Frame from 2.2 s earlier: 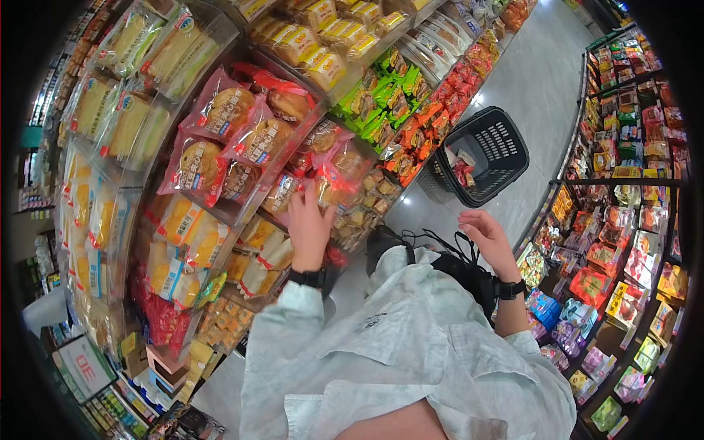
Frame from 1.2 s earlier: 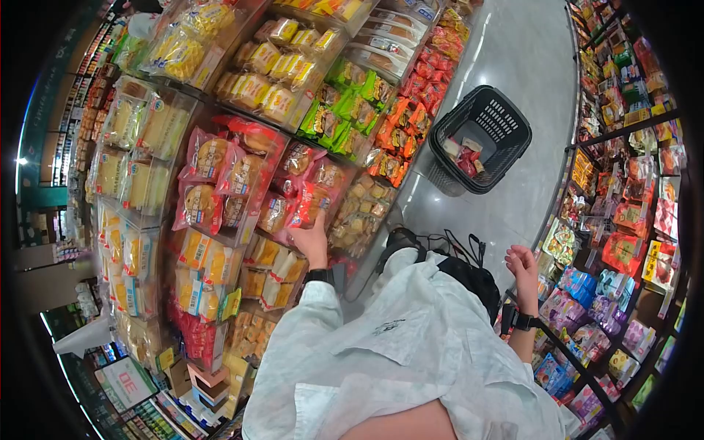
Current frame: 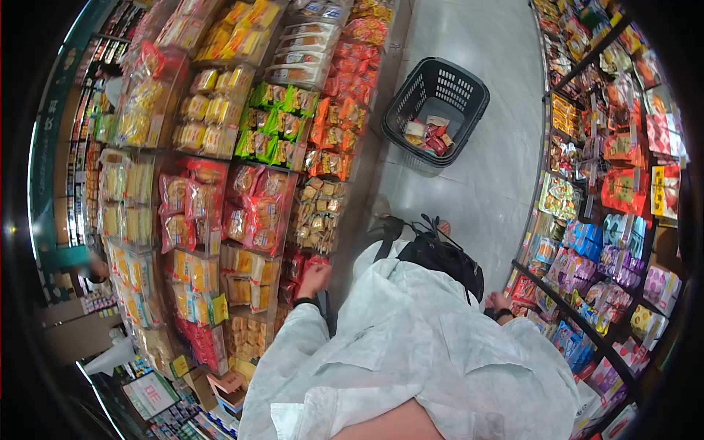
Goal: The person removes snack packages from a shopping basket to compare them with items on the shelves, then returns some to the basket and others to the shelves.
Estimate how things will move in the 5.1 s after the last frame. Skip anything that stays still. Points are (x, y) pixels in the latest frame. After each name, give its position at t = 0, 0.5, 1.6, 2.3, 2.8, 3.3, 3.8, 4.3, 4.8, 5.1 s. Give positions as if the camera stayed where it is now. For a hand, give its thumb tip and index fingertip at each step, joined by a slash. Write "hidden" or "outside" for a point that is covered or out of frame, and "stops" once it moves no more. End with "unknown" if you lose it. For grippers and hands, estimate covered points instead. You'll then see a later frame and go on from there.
red snack packet with clear window: hidden hidden hidden hidden hidden hidden (435, 118) (429, 79) (388, 47) (375, 68)
red snack packet: hidden hidden hidden hidden hidden hidden (434, 124) (434, 88) (404, 42) (397, 59)
yellow cake in clear wrapper: hidden hidden hidden hidden hidden hidden hidden (423, 90) (383, 66) (377, 91)
left hand: (330, 268)/(329, 273) (349, 240)/(351, 244) (425, 170)/(414, 171) (420, 155)/(415, 156) (421, 151)/(416, 153) (421, 152)/(416, 154) (421, 152)/(415, 154) (415, 146)/(409, 149) (370, 65)/(386, 69) (374, 75)/(381, 74)
right hand: (492, 290)/(490, 292) (503, 245)/(502, 244) (450, 115)/(451, 116) (431, 140)/(432, 124) (429, 144)/(428, 132) (429, 146)/(428, 136) (433, 125)/(436, 118) (435, 80)/(436, 79) (404, 24)/(402, 39) (396, 42)/(382, 55)

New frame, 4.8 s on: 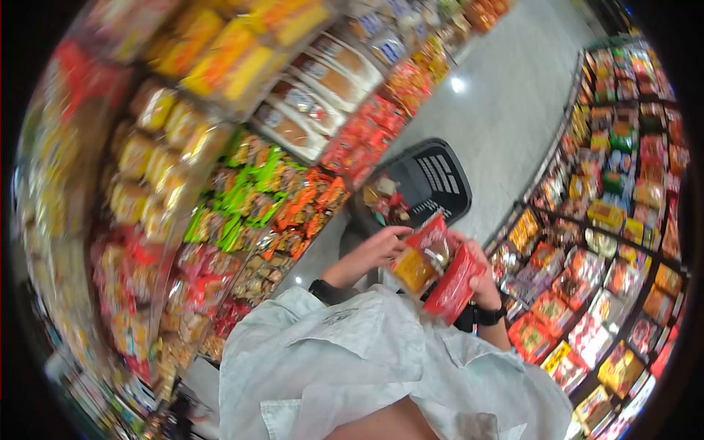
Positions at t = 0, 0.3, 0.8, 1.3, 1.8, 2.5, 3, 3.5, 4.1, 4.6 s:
red snack packet with clear window: (433, 242) (407, 281) (386, 338) (379, 357) (338, 388) (245, 381) (226, 320) (231, 314) (230, 307) (220, 331)
red snack packet: (454, 285) (431, 343) (425, 369) (416, 381) (360, 412) (263, 406) (226, 331) (226, 328) (226, 323) (219, 349)
yellow cake in clear wrapper: (411, 271) (390, 333) (397, 385) (391, 398) (347, 421) (289, 422) (254, 422) (229, 414) (216, 411) (222, 417)
left hand: (397, 240)/(409, 234) (397, 300)/(403, 274) (390, 370)/(381, 350) (382, 386)/(375, 374) (334, 419)/(325, 408) (284, 423)/(277, 415) (249, 424)/(247, 419) (223, 415)/(222, 410) (211, 413)/(209, 406) (218, 419)/(214, 413)
right hand: (474, 282)/(455, 250) (445, 347)/(423, 310) (429, 376)/(412, 358) (417, 386)/(401, 373) (359, 417)/(344, 406) (250, 405)/(247, 394) (216, 325)/(216, 322) (212, 319)/(212, 317) (224, 319)/(221, 315) (216, 344)/(214, 341)

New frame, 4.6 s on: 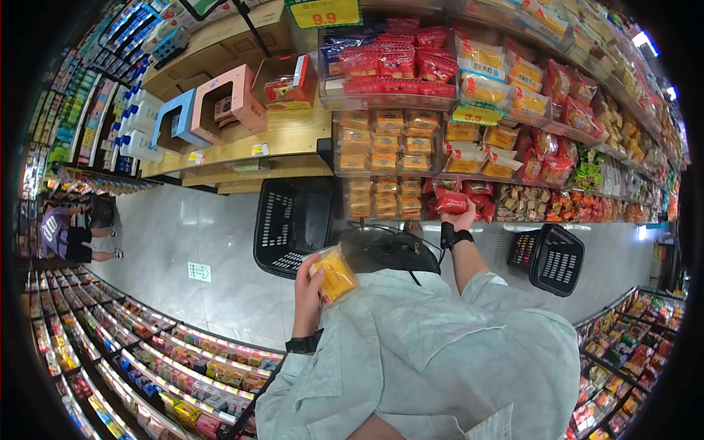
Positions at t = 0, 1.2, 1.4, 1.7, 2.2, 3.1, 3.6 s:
red snack packet: (452, 203) (461, 202) (468, 204) (472, 222) (481, 253) (486, 194) (485, 199)
yellow cake in clear wrapper: (333, 276) (407, 261) (405, 253) (394, 253) (366, 264) (423, 260) (443, 214)
left hand: (321, 271)/(320, 257) (395, 255)/(388, 245) (394, 249)/(388, 238) (382, 245)/(381, 235) (353, 254)/(357, 247) (409, 253)/(404, 246) (438, 213)/(410, 193)
right hand: (468, 198)/(462, 193) (465, 180)/(457, 181) (476, 182)/(465, 182) (482, 212)/(477, 208) (495, 244)/(487, 252) (490, 188)/(494, 189) (505, 201)/(502, 199)

